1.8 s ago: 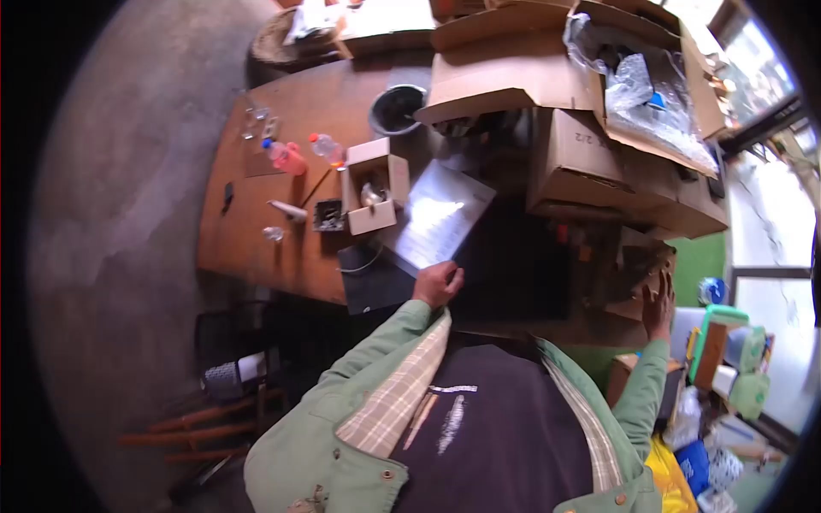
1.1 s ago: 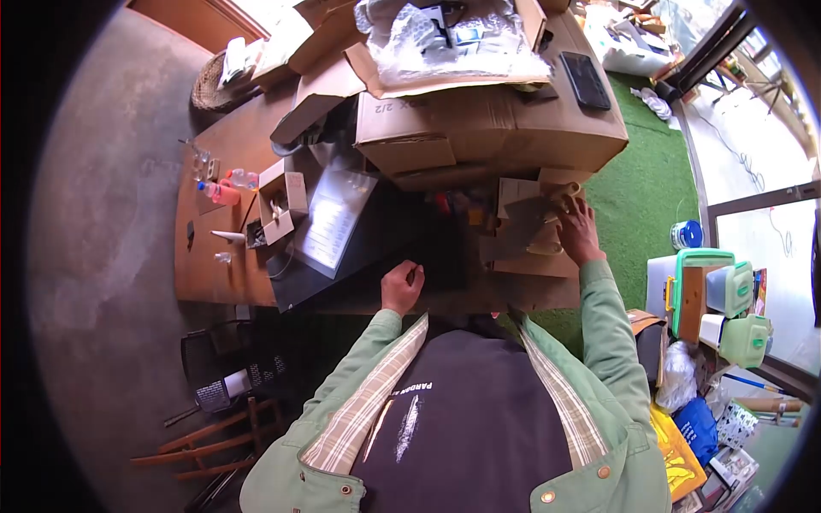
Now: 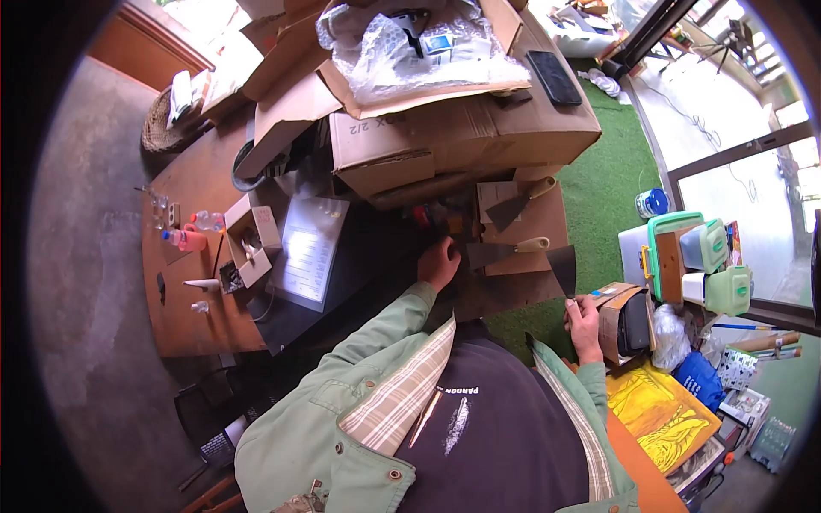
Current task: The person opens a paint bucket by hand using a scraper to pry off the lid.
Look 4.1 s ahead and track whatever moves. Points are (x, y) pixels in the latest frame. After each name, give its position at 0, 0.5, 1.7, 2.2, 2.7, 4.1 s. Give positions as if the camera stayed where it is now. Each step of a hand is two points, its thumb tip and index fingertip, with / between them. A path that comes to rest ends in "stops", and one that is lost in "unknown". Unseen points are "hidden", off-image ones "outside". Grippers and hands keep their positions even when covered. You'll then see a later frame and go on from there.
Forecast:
metal scraper with cream handle: (570, 295) (588, 317) (680, 273) (697, 179) (697, 118) (715, 139)
left hand: (458, 251)/(453, 247) (463, 230)/(458, 232) (687, 244)/(682, 244) (690, 153)/(689, 153) (689, 94)/(689, 98) (721, 90)/(719, 91)
right hand: (568, 301)/(569, 303) (589, 320)/(584, 318) (682, 279)/(678, 275) (699, 175)/(693, 175) (698, 114)/(693, 113) (716, 138)/(715, 141)

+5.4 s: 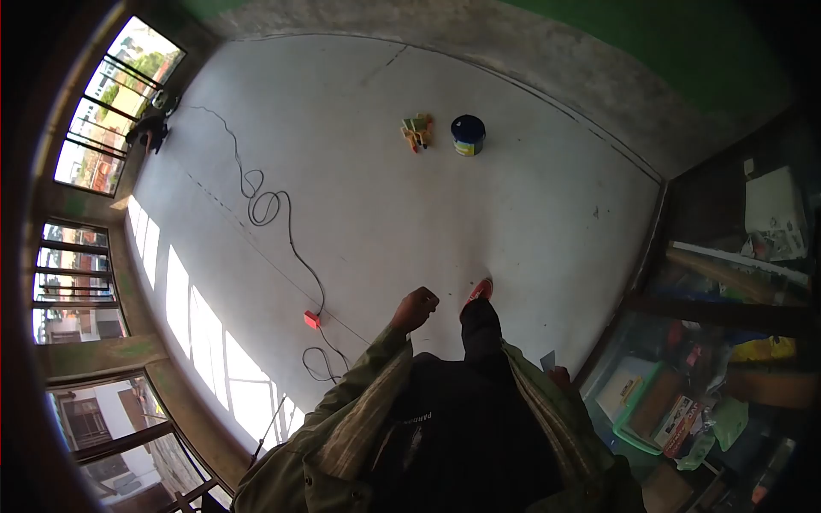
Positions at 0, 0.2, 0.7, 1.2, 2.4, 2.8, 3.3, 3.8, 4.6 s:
metal scraper with cream handle: (550, 366) (566, 283) (537, 126) (499, 120) (487, 114) (480, 112) (478, 118) (489, 113) (483, 116)
left hand: (436, 298)/(434, 300) (452, 237)/(447, 239) (455, 130)/(450, 134) (470, 119)/(464, 110) (468, 119)/(463, 112) (468, 119)/(463, 112) (465, 117)/(462, 112) (460, 115)/(458, 113) (459, 115)/(456, 114)
right hand: (549, 364)/(549, 366) (563, 283)/(560, 287) (536, 126)/(538, 134) (499, 120)/(502, 124) (489, 114)/(492, 116) (486, 115)/(488, 115) (485, 119)/(485, 119) (486, 114)/(491, 117) (475, 114)/(485, 119)

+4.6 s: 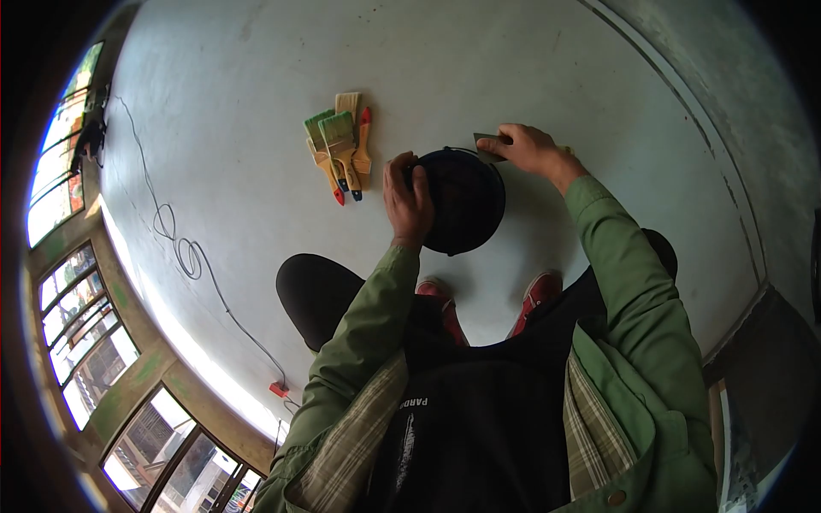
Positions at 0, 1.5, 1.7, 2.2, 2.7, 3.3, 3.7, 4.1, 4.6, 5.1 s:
metal scraper with cream handle: (505, 146) (493, 143) (491, 146) (521, 132) (522, 145) (519, 152) (543, 158) (540, 163) (511, 196) (514, 188)
left hand: (419, 168)/(411, 157) (427, 161)/(413, 148) (451, 167)/(442, 144) (468, 165)/(462, 141) (466, 160)/(467, 146) (480, 170)/(478, 149) (495, 166)/(486, 156) (504, 162)/(486, 159) (500, 153)/(484, 157) (494, 154)/(482, 159)
right hand: (478, 143)/(511, 150) (469, 142)/(495, 150) (471, 146)/(495, 159) (474, 135)/(504, 125) (485, 143)/(517, 141) (494, 149)/(523, 154) (512, 144)/(540, 148) (521, 146)/(540, 162) (494, 164)/(496, 173) (494, 164)/(500, 168)

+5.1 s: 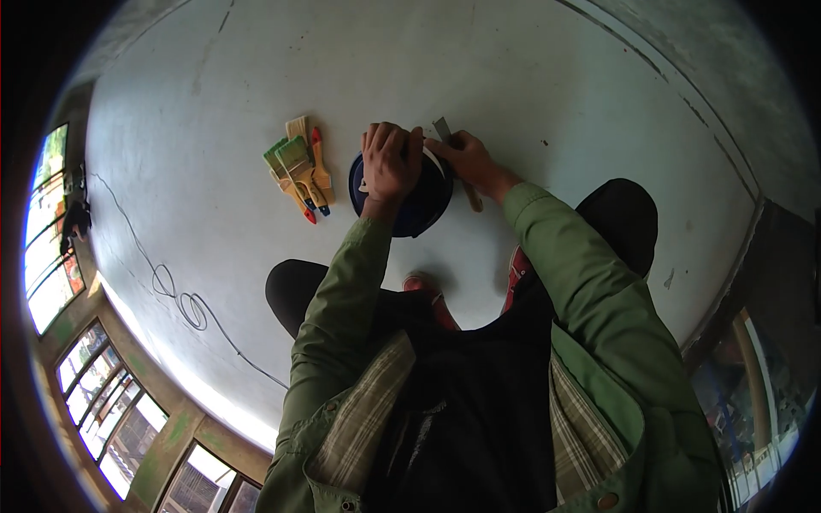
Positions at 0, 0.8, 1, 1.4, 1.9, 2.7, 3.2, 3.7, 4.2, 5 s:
metal scraper with cream handle: (458, 162) (467, 151) (473, 141) (471, 158) (466, 144) (461, 135) (464, 134) (467, 136) (366, 158) (306, 188)
paint bucket with dark blue lid: (402, 186) (402, 185) (402, 184) (401, 181) (388, 171) (382, 170) stops
left hand: (419, 131)/(409, 139) (416, 183)/(376, 140) (417, 205)/(346, 172) (356, 192)/(349, 192) (424, 209)/(353, 167) (418, 211)/(354, 164) (411, 216)/(353, 161) (412, 217)/(352, 161) (355, 166)/(351, 152) (291, 159)/(312, 151)
right hand: (429, 143)/(442, 147) (432, 132)/(448, 140) (440, 133)/(456, 129) (450, 147)/(454, 130) (446, 135)/(448, 117) (441, 134)/(446, 115) (450, 133)/(457, 113) (461, 128)/(463, 123) (387, 144)/(381, 134) (347, 157)/(330, 129)

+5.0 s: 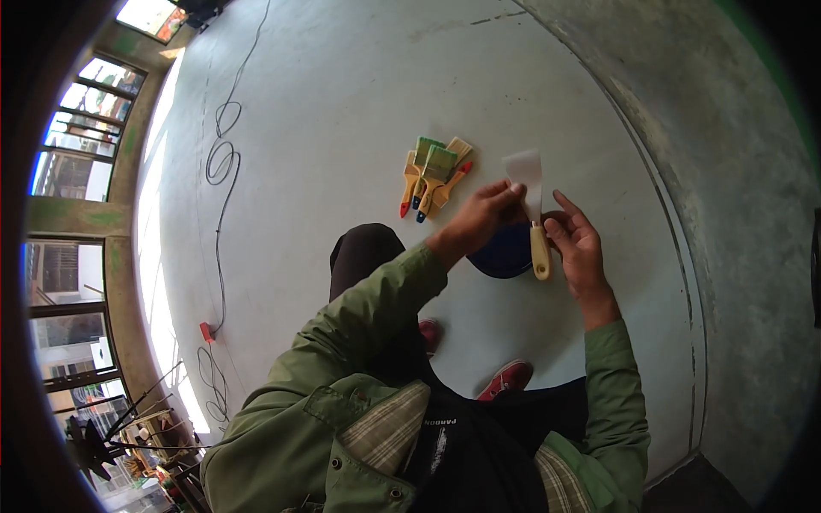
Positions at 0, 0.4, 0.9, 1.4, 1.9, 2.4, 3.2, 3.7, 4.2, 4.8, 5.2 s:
metal scraper with cream handle: (532, 213) (412, 184) (409, 217) (422, 242) (422, 242) hidden hidden hidden hidden hidden hidden
left hand: (513, 182)/(525, 193) (411, 164)/(411, 171) (405, 205)/(405, 209) (422, 236)/(421, 232) (468, 223)/(468, 205) (449, 271)/(445, 265) (447, 266)/(446, 259) (449, 268)/(452, 256) stops
right hand: (554, 222)/(553, 197) (567, 258)/(568, 256) (546, 267)/(554, 269) (553, 266)/(559, 267) (570, 258)/(563, 252) (572, 300)/(574, 297) (641, 278)/(640, 281) (637, 282)/(637, 285) stops

